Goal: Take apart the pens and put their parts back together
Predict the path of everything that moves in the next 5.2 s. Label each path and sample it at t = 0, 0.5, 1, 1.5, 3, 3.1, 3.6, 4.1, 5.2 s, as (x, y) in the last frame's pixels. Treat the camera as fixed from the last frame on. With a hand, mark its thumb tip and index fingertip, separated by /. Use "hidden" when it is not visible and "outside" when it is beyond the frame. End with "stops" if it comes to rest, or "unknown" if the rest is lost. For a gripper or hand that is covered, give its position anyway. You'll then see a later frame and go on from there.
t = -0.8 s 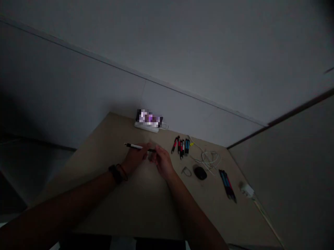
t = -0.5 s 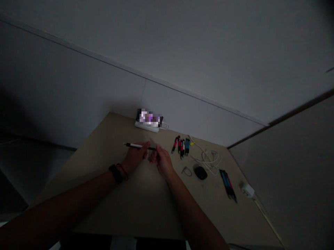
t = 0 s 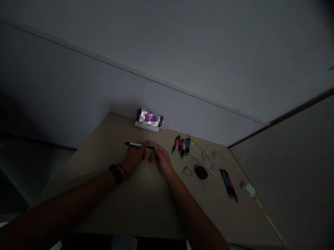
white pen barrel: (135, 144) (134, 145) (135, 145) (136, 146) (133, 145) (134, 145) (132, 143) (134, 144) (146, 153)
black pen grip: (150, 147) (150, 146) (151, 146) (152, 148) (150, 146) (150, 145) (148, 143) (150, 144) (160, 151)
left hand: (149, 141)/(146, 154) (148, 140)/(145, 152) (149, 141)/(146, 152) (151, 144)/(146, 154) (147, 140)/(145, 152) (148, 140)/(145, 152) (145, 138)/(143, 150) (150, 140)/(145, 151) (158, 154)/(153, 155)
right hand: (155, 146)/(153, 156) (156, 146)/(153, 148) (155, 147)/(155, 149) (156, 148)/(156, 151) (162, 144)/(157, 146) (162, 144)/(156, 145) (156, 149)/(154, 150) (153, 149)/(153, 146) (163, 142)/(162, 155)

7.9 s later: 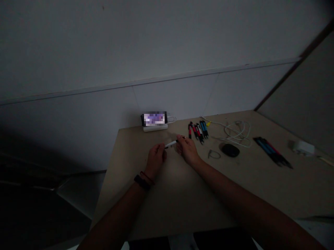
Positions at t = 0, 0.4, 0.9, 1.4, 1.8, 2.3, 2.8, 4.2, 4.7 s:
white pen barrel: (170, 144) (171, 145) (171, 145) (168, 151) stops
black pen grip: (178, 141) (180, 141) (179, 141) (175, 145) (175, 147) (172, 147) stops
left hand: (164, 143)/(166, 152) (170, 150)/(166, 148) (170, 148)/(166, 147) (172, 150)/(170, 154) (175, 153)/(172, 151) (172, 152)/(175, 159) (174, 153)/(173, 154) (170, 151)/(171, 159) (168, 149)/(171, 158)
right hand: (177, 135)/(181, 145) (180, 133)/(183, 144) (178, 134)/(181, 146) (173, 139)/(176, 150) (171, 140)/(176, 151) (170, 143)/(175, 153) (170, 144)/(175, 153) (170, 142)/(176, 152) (171, 143)/(176, 149)

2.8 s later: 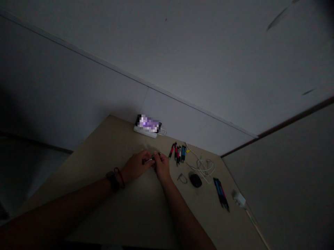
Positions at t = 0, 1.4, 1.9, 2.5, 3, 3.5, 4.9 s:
black pen grip: (154, 158) (154, 157) (154, 157) (153, 156) (153, 155) (154, 154) (161, 151)
left hand: (154, 162)/(152, 162) (152, 158)/(148, 167) (151, 157)/(149, 165) (150, 155)/(148, 164) (153, 160)/(152, 158) (152, 158)/(151, 164) (150, 160)/(149, 164)
right hand: (154, 152)/(153, 162) (156, 151)/(155, 162) (156, 152)/(156, 159) (156, 153)/(155, 157) (156, 153)/(152, 155) (156, 154)/(152, 151) (165, 149)/(165, 148)

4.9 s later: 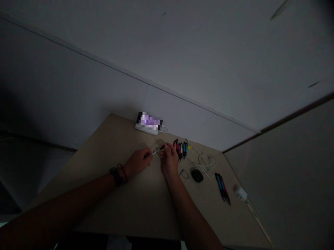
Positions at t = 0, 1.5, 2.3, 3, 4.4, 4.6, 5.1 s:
white pen barrel: (149, 155) (149, 150) (150, 154) (150, 153) (151, 153) (151, 153) (144, 164)
thin pen refill: (156, 151) (157, 148) (160, 149) (159, 150) (165, 148) (167, 148) (161, 155)
left hand: (152, 156)/(151, 160) (153, 151)/(151, 152) (153, 153)/(152, 156) stops
right hand: (166, 146)/(167, 145) (160, 145)/(156, 148) (166, 143)/(161, 149) (155, 150)/(157, 154) (165, 145)/(162, 150) (171, 144)/(167, 148) (160, 149)/(161, 151)

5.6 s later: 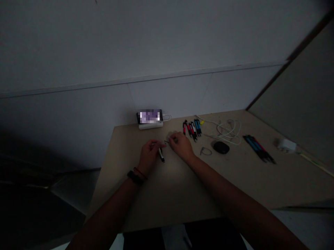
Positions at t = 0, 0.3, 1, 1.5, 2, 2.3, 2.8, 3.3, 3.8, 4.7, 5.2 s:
white pen barrel: (161, 154) (160, 140) (164, 142) (163, 146) (167, 144) (168, 144) (175, 141) (173, 141) (173, 140) (171, 147) (171, 147)
left hand: (161, 142)/(159, 145) (151, 137)/(152, 140) (165, 146)/(166, 145) (167, 150)/(166, 155) (167, 150)/(167, 156) (167, 151)/(168, 156) (167, 151)/(171, 151) (158, 147)/(159, 145) stops
right hand: (170, 139)/(170, 140) (164, 144)/(163, 141) (169, 135)/(168, 139) (166, 141)/(164, 135) (172, 134)/(176, 135) (172, 134)/(175, 135) (173, 134)/(173, 131) (170, 141)/(170, 138) (171, 138)/(171, 137) (172, 150)/(171, 147) (180, 143)/(182, 133)

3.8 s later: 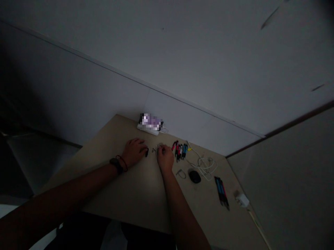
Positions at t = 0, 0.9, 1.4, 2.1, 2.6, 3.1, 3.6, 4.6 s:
red and black pen: (177, 150) (177, 150) (177, 150) (177, 150) hidden hidden hidden (154, 150)
left hand: (146, 150)/(148, 149) (147, 150)/(146, 149) (147, 148)/(146, 148) (147, 146)/(145, 147) (145, 145)/(144, 147) (146, 145)/(143, 146) (145, 142)/(143, 144) (153, 150)/(152, 147)
right hand: (161, 147)/(160, 147) (157, 158)/(156, 155) (165, 156)/(171, 149) (167, 158)/(169, 153) (168, 158)/(171, 149) (169, 155)/(172, 146) (170, 151)/(173, 143) (163, 149)/(161, 147)

